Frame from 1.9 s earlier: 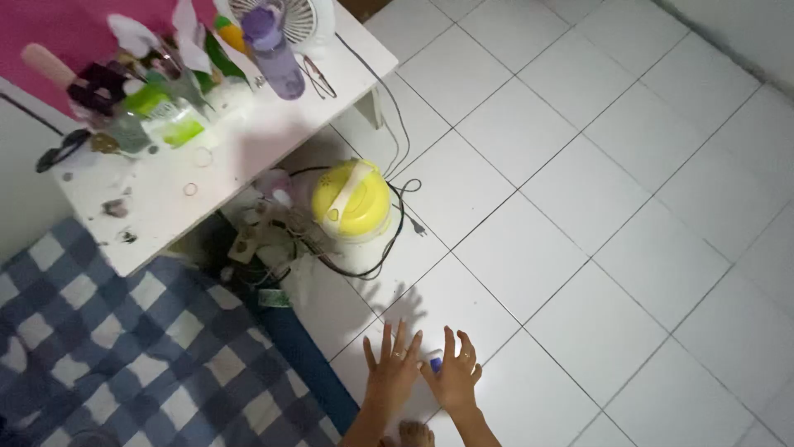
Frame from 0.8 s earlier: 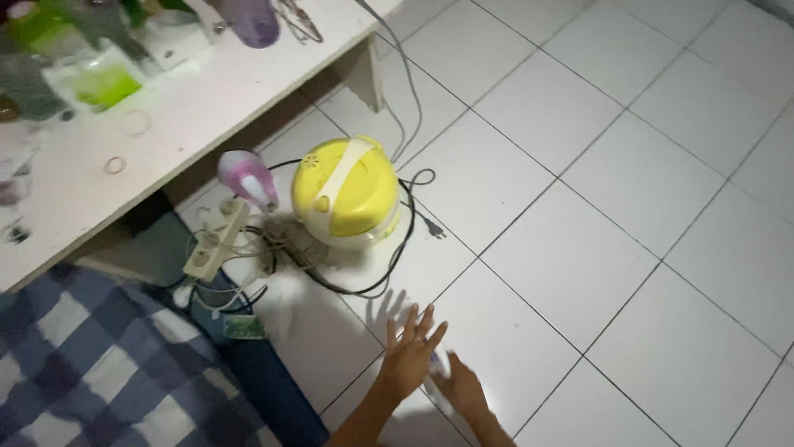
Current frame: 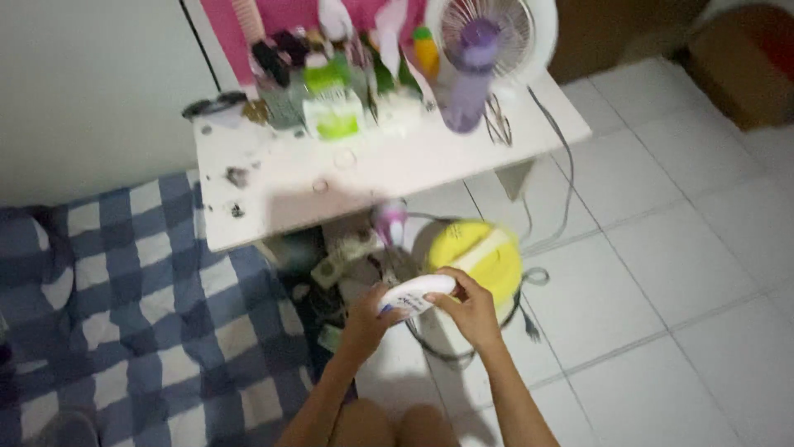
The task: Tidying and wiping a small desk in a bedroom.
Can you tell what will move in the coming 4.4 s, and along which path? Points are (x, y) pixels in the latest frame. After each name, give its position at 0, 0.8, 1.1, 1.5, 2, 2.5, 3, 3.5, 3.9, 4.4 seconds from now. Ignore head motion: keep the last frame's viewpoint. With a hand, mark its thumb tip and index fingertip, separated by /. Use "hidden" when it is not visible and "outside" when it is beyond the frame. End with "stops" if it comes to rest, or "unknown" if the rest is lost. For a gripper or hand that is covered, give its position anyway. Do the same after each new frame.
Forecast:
white lotion bottle with blue label: (416, 296) (305, 193) (263, 193) (327, 171) (303, 199) (335, 190) (354, 185) (377, 177) (380, 182) (374, 169)
dirty crumpled tissue: (238, 176) (238, 176) (238, 176) (238, 176) (238, 176) (234, 173) (278, 180) (314, 185) (315, 199) (313, 192)
left hand: (404, 310)/(387, 293) (278, 205)/(270, 204) (179, 174)/(209, 171) (194, 194)/(240, 180) (294, 182)/(291, 189) (251, 205)/(254, 175) (283, 214)/(287, 199) (313, 211)/(321, 196) (317, 221)/(311, 208) (316, 216)/(299, 198)
right hand: (429, 299)/(437, 274) (332, 182)/(345, 179) (298, 213)/(303, 195) (327, 204)/(327, 210) (321, 224)/(328, 211) (347, 197)/(354, 191) (372, 196)/(381, 185) (392, 198)/(405, 175) (389, 199)/(398, 175) (376, 208)/(379, 197)

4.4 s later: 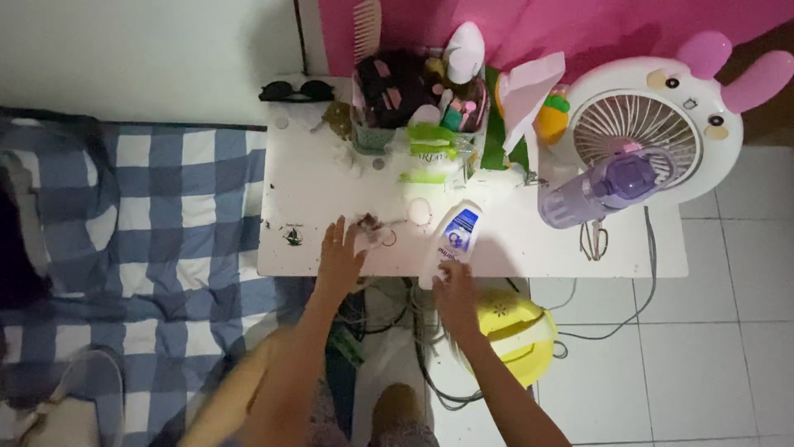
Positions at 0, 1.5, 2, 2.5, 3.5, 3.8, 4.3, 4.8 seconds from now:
white lotion bottle with blue label: (450, 243) (442, 225) stops
black wallet with pink patches: (393, 87) (393, 87) (393, 87) (391, 61) (372, 31) (350, 121) (347, 195) (330, 188)
black sunglasses: (296, 91) (296, 91) (296, 91) (296, 91) (296, 91) (296, 91) (309, 89) (319, 95)
small green packet: (344, 348) hidden hidden (363, 176) hidden hidden hidden hidden
white wiping tissue: (336, 161) (336, 161) (334, 146) (326, 123) (326, 123) (326, 123) (326, 123) hidden
left hand: (365, 251)/(352, 224) (335, 244)/(340, 208) (338, 176)/(343, 149) (374, 106)/(421, 74) (349, 43)/(351, 4) (325, 101)/(335, 72) (299, 113)/(304, 88) (305, 112)/(311, 98)

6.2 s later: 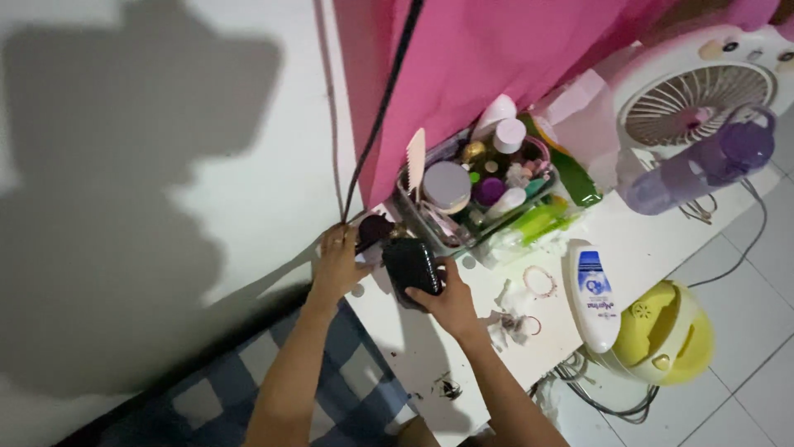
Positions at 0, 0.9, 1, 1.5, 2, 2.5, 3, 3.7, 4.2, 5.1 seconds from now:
black wallet with pink patches: (412, 271) (386, 272) (384, 276) (349, 272) (361, 272) (379, 273) (384, 267) stops
dirty crumpled tissue: (510, 325) (510, 325) (510, 325) (510, 325) (510, 325) (510, 325) (510, 325) (510, 325) (510, 325) (506, 304)
white wiping tissue: hidden hidden hidden hidden hidden hidden (456, 288) (442, 306) (425, 308) (439, 277)
left hand: (371, 267)/(352, 229) (359, 248)/(355, 229) (354, 243)/(350, 231) (341, 270)/(326, 262) (355, 274)/(337, 256) (371, 277)/(354, 260) (382, 273)/(351, 256) (438, 307)/(431, 288) (423, 309)/(416, 303) (445, 295)/(454, 261)
right hand: (410, 291)/(435, 263) (410, 293)/(405, 260) (411, 291)/(401, 264) (410, 267)/(403, 244) (412, 271)/(393, 244) (432, 281)/(423, 264) (450, 300)/(447, 295) (466, 268)/(462, 250) (429, 268)/(434, 257) (486, 337)/(497, 305)

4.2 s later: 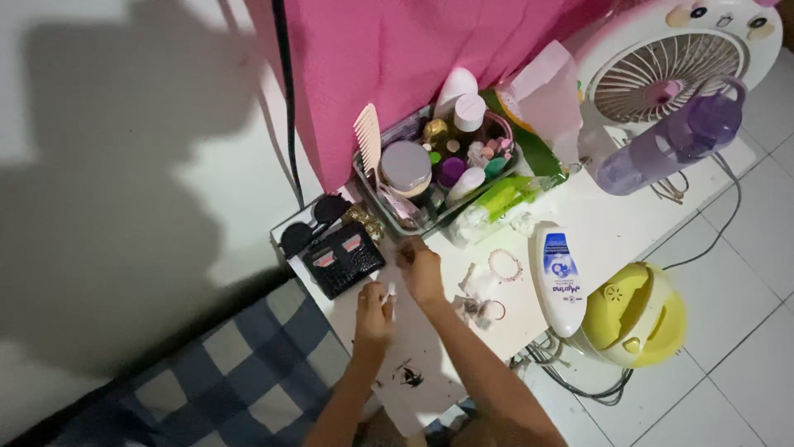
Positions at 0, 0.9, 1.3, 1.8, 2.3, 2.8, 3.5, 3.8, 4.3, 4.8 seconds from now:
pink bead bracelet: (504, 264) (504, 264) (504, 264) (495, 260) (496, 278) (484, 287) (437, 277) (390, 254) (338, 246) (331, 243)
red hair tie: (494, 310) (494, 310) (494, 310) (494, 310) (485, 313) hidden hidden hidden (336, 246) hidden
dirty crumpled tissue: (474, 308) (472, 291) (458, 323) (452, 324) (434, 319) (434, 319) (434, 319) (434, 319) (434, 319) (467, 303)
white wiping tissue: (388, 296) (404, 264) (434, 258) (421, 269) (421, 269) (421, 269) (421, 269) (421, 269) (421, 269) (414, 263)
left hand: (391, 297)/(385, 291) (414, 283)/(423, 248) (447, 285)/(452, 261) (452, 315)/(455, 292) (471, 313)/(476, 307) (461, 295)/(464, 285) (332, 234)/(331, 228) (325, 233)/(325, 226) (316, 256)/(315, 249) (465, 299)/(443, 262)
right hand: (399, 256)/(404, 245) (454, 325)/(466, 292) (506, 290)/(502, 273) (495, 271)/(497, 267) (495, 305)/(495, 293) (489, 295)/(488, 285) (435, 281)/(437, 265) (400, 268)/(401, 252) (358, 270)/(349, 252) (481, 303)/(481, 285)

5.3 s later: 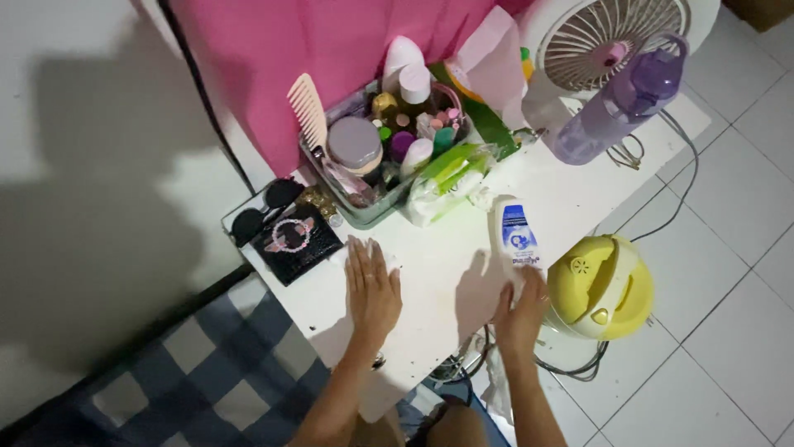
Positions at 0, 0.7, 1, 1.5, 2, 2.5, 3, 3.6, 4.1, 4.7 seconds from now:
white lotion bottle with blue label: (519, 243) (533, 222) (487, 251) (377, 230) (382, 230) (377, 231) (390, 221) stops
white wiping tissue: (370, 255) (413, 296) (368, 256) (384, 325) (389, 329) (365, 306) (318, 285) (413, 331) (406, 311) (490, 262)
left hand: (396, 269)/(370, 241) (449, 338)/(435, 299) (415, 285)/(390, 253) (427, 368)/(411, 326) (403, 361)/(419, 338) (379, 332)/(395, 312) (371, 304)/(353, 271) (434, 358)/(430, 327) (397, 316)/(390, 297) (412, 302)/(408, 286)
right hand: (504, 284)/(515, 268) (536, 255)/(568, 239) (506, 270)/(524, 244) (393, 240)/(373, 216) (397, 229)/(375, 204) (390, 239)/(364, 201) (388, 264)/(399, 211) (465, 335)/(465, 316) (412, 338)/(421, 298) (471, 279)/(481, 249)

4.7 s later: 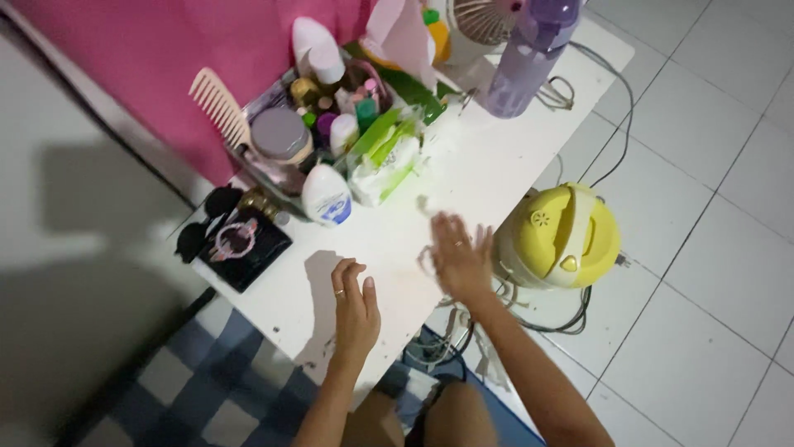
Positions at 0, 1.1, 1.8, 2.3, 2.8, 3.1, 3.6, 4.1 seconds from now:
white wiping tissue: (439, 223) (428, 242) (426, 184) (450, 168) (504, 159) (480, 182) (482, 184) (489, 184)
small white tissue wad: (422, 165) (422, 166) (418, 210) (406, 228) (401, 234) (437, 226) (437, 226) hidden
left hand: (369, 278)/(364, 264) (420, 186)/(420, 174) (407, 225)/(404, 205) (402, 245)/(399, 225) (401, 246)/(394, 227) (427, 196)/(426, 180) (443, 181)/(443, 172) (461, 238)/(453, 208)
right hand: (431, 247)/(435, 216) (430, 268)/(420, 242) (413, 218)/(418, 182) (452, 157)/(466, 129) (494, 186)/(508, 165) (488, 207)/(491, 186) (489, 208)/(491, 189) (487, 201)/(485, 184)

